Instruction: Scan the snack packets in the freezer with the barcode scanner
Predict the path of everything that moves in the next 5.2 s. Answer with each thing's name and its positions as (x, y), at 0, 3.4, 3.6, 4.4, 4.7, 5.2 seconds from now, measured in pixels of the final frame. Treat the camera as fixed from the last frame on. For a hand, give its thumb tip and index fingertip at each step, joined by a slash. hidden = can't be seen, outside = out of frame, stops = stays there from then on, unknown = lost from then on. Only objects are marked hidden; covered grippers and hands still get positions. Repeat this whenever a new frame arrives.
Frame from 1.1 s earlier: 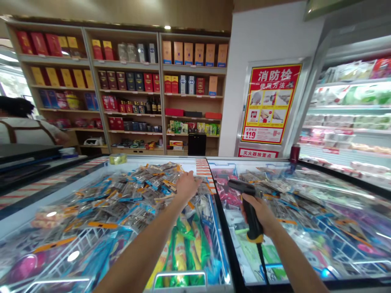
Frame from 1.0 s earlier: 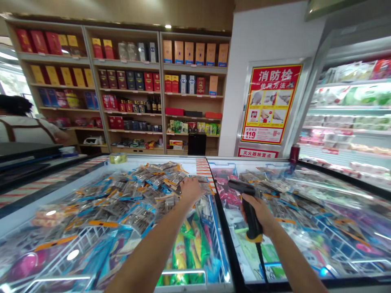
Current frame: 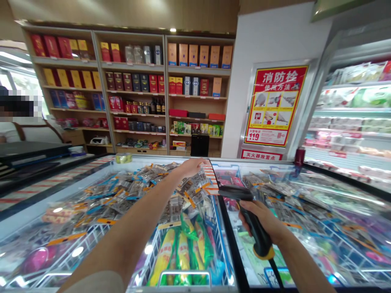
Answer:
black and yellow barcode scanner: (250, 217) (189, 212) (191, 214) (192, 207) (190, 208) (189, 212)
left hand: (200, 166)/(207, 163) (191, 197)/(200, 209) (193, 200)/(202, 215) (197, 192)/(203, 205) (194, 194)/(199, 206) (195, 195)/(198, 210)
right hand: (241, 202)/(240, 210) (245, 179)/(243, 175) (244, 180)/(241, 176) (248, 181)/(246, 180) (225, 198)/(221, 192) (246, 183)/(245, 183)

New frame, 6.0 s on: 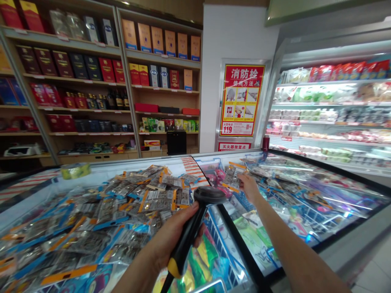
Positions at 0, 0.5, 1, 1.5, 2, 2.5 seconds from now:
black and yellow barcode scanner: (193, 224) (151, 202) (116, 200) (146, 202) (167, 210) (167, 211)
orange-edged snack packet: (234, 177) (202, 180) (186, 185) (196, 187) hidden hidden
blue-edged snack packet: hidden hidden hidden hidden (251, 185) (243, 191)
left hand: (198, 203)/(205, 220) (156, 185)/(164, 192) (124, 183)/(127, 193) (153, 186)/(155, 198) (174, 193)/(178, 208) (176, 194)/(178, 209)
right hand: (236, 175)/(235, 174) (205, 176)/(204, 175) (189, 176)/(193, 178) (248, 179)/(246, 173) (259, 186)/(256, 184) (240, 191)/(247, 192)

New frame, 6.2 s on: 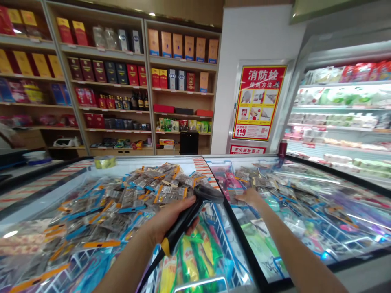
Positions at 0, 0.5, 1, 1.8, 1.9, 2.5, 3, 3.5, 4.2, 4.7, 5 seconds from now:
black and yellow barcode scanner: (190, 213) (194, 219) (195, 219) (199, 224) (198, 222) (198, 223) (198, 222) (198, 222) (197, 221) stops
blue-edged snack packet: (235, 196) (241, 185) (245, 185) (226, 192) (225, 191) (244, 185) stops
left hand: (195, 197)/(200, 214) (201, 202)/(206, 221) (203, 202)/(204, 222) (208, 208)/(206, 228) (207, 207)/(205, 226) (207, 207)/(205, 225) (206, 205)/(205, 222) (205, 203)/(205, 222) (206, 204)/(204, 223) (204, 203)/(205, 221) (202, 204)/(203, 221)
right hand: (235, 196)/(241, 198) (245, 181)/(244, 181) (250, 181)/(248, 180) (231, 194)/(226, 188) (229, 195)/(224, 189) (249, 182)/(247, 184) stops

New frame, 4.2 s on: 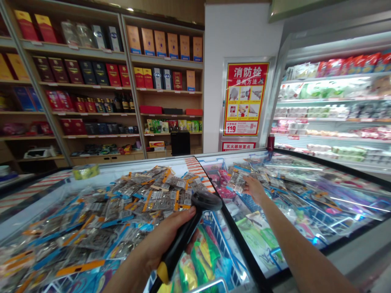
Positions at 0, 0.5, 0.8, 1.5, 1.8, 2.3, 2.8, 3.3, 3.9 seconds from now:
black and yellow barcode scanner: (189, 226) (187, 225) (186, 225) (187, 219) (194, 217) (208, 215) (210, 219) (209, 219) (212, 222)
blue-edged snack packet: (238, 181) (238, 181) (238, 181) (237, 184) (237, 184) (241, 179) (244, 179) stops
left hand: (197, 207)/(196, 228) (195, 206)/(198, 225) (193, 207)/(195, 226) (191, 201)/(197, 218) (198, 199)/(205, 215) (211, 198)/(216, 215) (215, 202)/(218, 221) (214, 202)/(216, 218) (217, 203)/(222, 222)

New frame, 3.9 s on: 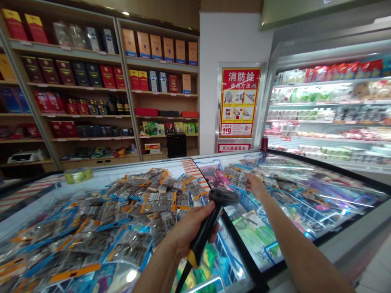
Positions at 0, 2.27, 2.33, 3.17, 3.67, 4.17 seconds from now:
black and yellow barcode scanner: (210, 220) (188, 211) (188, 212) (198, 217) (203, 221) (209, 225)
left hand: (214, 202)/(218, 220) (193, 193)/(197, 208) (193, 194)/(198, 208) (203, 200)/(206, 217) (207, 202)/(212, 220) (214, 204)/(216, 220)
right hand: (244, 175)/(244, 177) (229, 184)/(227, 182) (232, 186)/(229, 185) (242, 181)/(242, 179) (246, 178)/(244, 173) (246, 175)/(241, 173)

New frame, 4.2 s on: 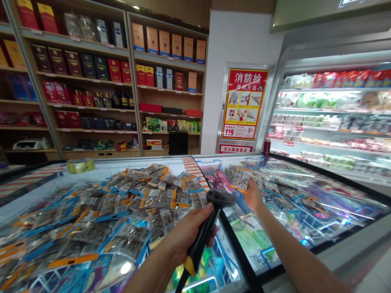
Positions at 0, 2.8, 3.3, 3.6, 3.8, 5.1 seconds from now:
black and yellow barcode scanner: (207, 224) (151, 195) (182, 208) (189, 214) (190, 215) (201, 227)
orange-edged snack packet: (242, 181) (198, 182) hidden hidden hidden hidden
pale-edged snack packet: hidden hidden (245, 182) (243, 192) (241, 188) (238, 184)
left hand: (214, 203)/(214, 220) (157, 181)/(159, 191) (187, 192)/(190, 205) (193, 196)/(196, 212) (194, 196)/(197, 214) (208, 206)/(210, 228)
right hand: (246, 177)/(242, 175) (212, 175)/(212, 172) (244, 187)/(242, 189) (241, 189)/(247, 189) (241, 180)/(242, 181) (242, 177)/(241, 174)

